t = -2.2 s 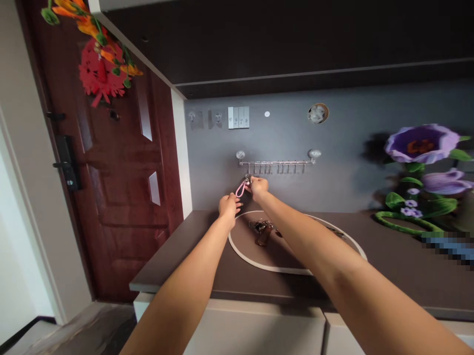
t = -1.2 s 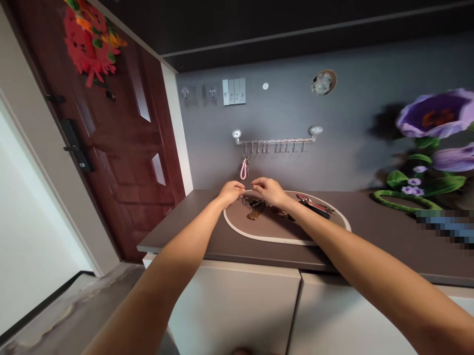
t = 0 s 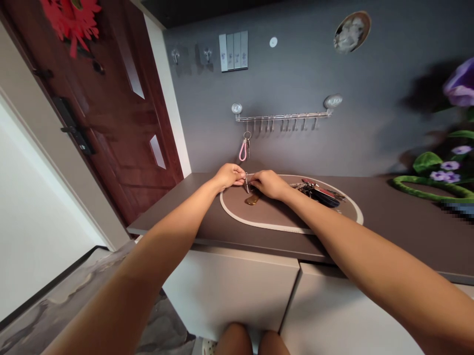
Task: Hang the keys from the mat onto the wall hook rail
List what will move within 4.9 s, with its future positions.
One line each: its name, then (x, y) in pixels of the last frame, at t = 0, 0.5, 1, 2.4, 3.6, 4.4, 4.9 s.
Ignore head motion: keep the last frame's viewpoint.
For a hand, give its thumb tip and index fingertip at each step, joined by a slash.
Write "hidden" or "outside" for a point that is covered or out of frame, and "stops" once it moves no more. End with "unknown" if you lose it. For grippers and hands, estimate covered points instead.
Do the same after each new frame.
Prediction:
silver key on ring: (247, 183) (249, 176) (248, 175) (253, 137) stops
left hand: (246, 175)/(245, 176) (246, 166)/(247, 165) (249, 166)/(248, 166) (248, 173)/(249, 174) (247, 173)/(248, 174) (250, 181)/(253, 180) (250, 184)/(251, 187)
right hand: (253, 183)/(252, 188) (251, 171)/(250, 164) (251, 170)/(252, 171) (257, 131)/(259, 131) (255, 142)/(257, 136) (261, 171)/(259, 168) (258, 181)/(254, 179)

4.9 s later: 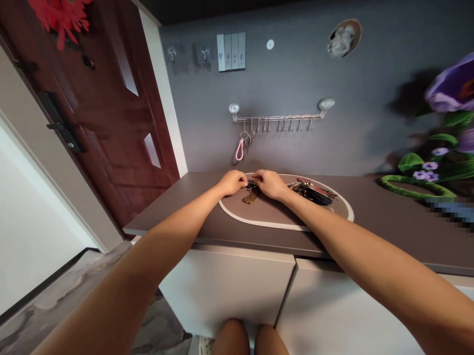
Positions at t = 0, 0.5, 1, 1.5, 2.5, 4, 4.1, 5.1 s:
black-headed key: (250, 186) (250, 185) (249, 176) (248, 174) (257, 164) (259, 141) stops
left hand: (246, 184)/(248, 186) (247, 176)/(246, 178) (246, 169)/(246, 170) (246, 167)/(246, 167) (248, 176)/(248, 180) (249, 181)/(251, 184) (249, 181)/(251, 184) (250, 185)/(255, 182)
right hand: (254, 181)/(250, 179) (254, 180)/(250, 179) (253, 174)/(249, 172) (249, 169)/(250, 170) (260, 159)/(259, 162) (263, 138)/(262, 138) (263, 138)/(262, 138) (268, 176)/(263, 174)

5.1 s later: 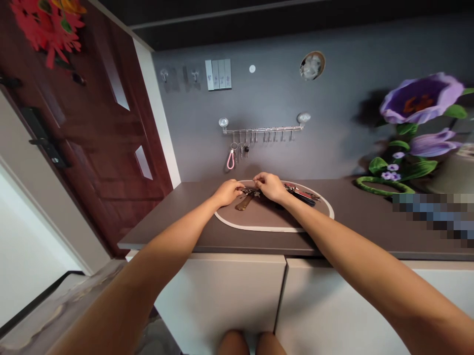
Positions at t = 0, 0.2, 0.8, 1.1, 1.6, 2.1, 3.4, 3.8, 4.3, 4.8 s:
bunch of silver keys: (247, 190) (246, 191) (241, 189) (238, 183) (240, 181) (241, 179) (251, 176) (257, 166) (254, 148) (252, 150)
left hand: (242, 191)/(246, 189) (243, 192)/(246, 190) (238, 185)/(239, 187) (237, 181)/(237, 183) (236, 173)/(237, 172) (239, 174)/(240, 173) (245, 180)/(243, 184) (245, 186)/(244, 190) stops
right hand: (257, 182)/(253, 181) (258, 183)/(253, 182) (256, 184)/(252, 184) (254, 184)/(251, 185) (250, 179)/(246, 175) (242, 183)/(242, 180) (254, 168)/(254, 172) (260, 158)/(262, 161) (257, 140)/(257, 141) (255, 143)/(254, 144)

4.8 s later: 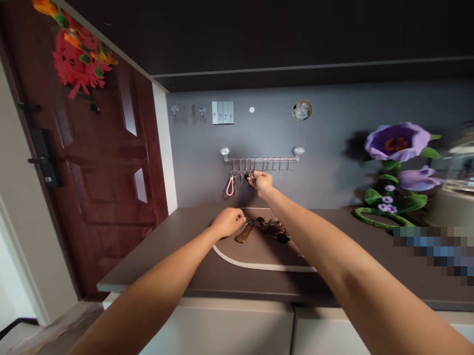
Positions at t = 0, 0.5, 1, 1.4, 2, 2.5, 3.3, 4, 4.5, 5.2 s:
black-headed key on ring: hidden hidden hidden (260, 221) (262, 216) (262, 217) (265, 214) (262, 205) (264, 186) (255, 175)
right hand: (253, 172)/(253, 173) (254, 174)/(253, 176) (255, 186)/(256, 181) (255, 199)/(255, 196) (264, 219)/(263, 214) (265, 221)/(262, 218) (263, 213)/(264, 214) (262, 199)/(264, 201) (264, 180)/(266, 181) (259, 170)/(259, 168)

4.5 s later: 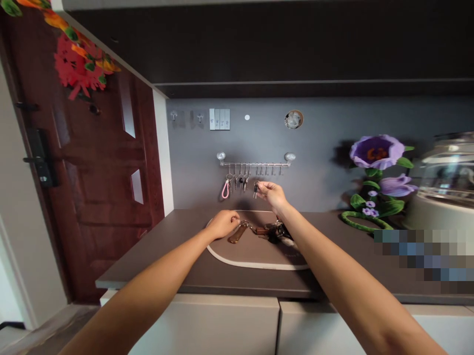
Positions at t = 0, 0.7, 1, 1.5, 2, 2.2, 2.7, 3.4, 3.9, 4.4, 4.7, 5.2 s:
black-headed key on ring: (256, 189) (249, 179) stops
left hand: (238, 221)/(240, 222) (238, 222)/(240, 224) (239, 222)/(240, 224) (239, 222)/(240, 224) (240, 226)/(240, 226) (241, 226)/(240, 227) (239, 226)/(238, 228) (234, 218)/(234, 223) (234, 207)/(235, 212) (231, 199)/(234, 204) (232, 198)/(232, 205) (227, 197)/(229, 204)
right hand: (257, 184)/(258, 185) (253, 174)/(253, 173) (253, 177)/(252, 174) (254, 180)/(253, 177) (255, 183)/(255, 179) (255, 187)/(256, 183) (255, 205)/(254, 202) (250, 212)/(247, 209) (247, 212)/(245, 209) (239, 207)/(241, 208) (238, 211)/(240, 212) (240, 207)/(241, 208)

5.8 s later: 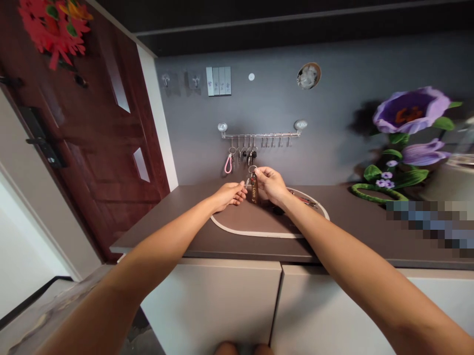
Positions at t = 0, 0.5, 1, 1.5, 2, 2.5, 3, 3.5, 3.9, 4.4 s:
keys with brown strap: (253, 185) (264, 179) (265, 161) (264, 160) (265, 164) stops
bunch of dark keys: hidden (271, 206) (271, 206) (271, 206) (271, 206) (271, 206) (271, 206) (271, 206) (271, 204) (260, 198)
left hand: (245, 181)/(245, 192) (248, 187)/(244, 195) (249, 191)/(245, 200) (249, 192)/(244, 201) (248, 192)/(244, 201) (248, 196)/(245, 200) (273, 195)/(269, 193) (269, 203)/(265, 203) (263, 189)/(260, 191) (246, 169)/(247, 171)
right hand: (254, 169)/(256, 173) (266, 161)/(266, 164) (269, 146)/(269, 149) (266, 145)/(267, 148) (266, 150)/(265, 152) (270, 158)/(270, 155) (285, 168)/(282, 169) (284, 172)/(279, 177) (285, 170)/(279, 176) (280, 175)/(274, 179)

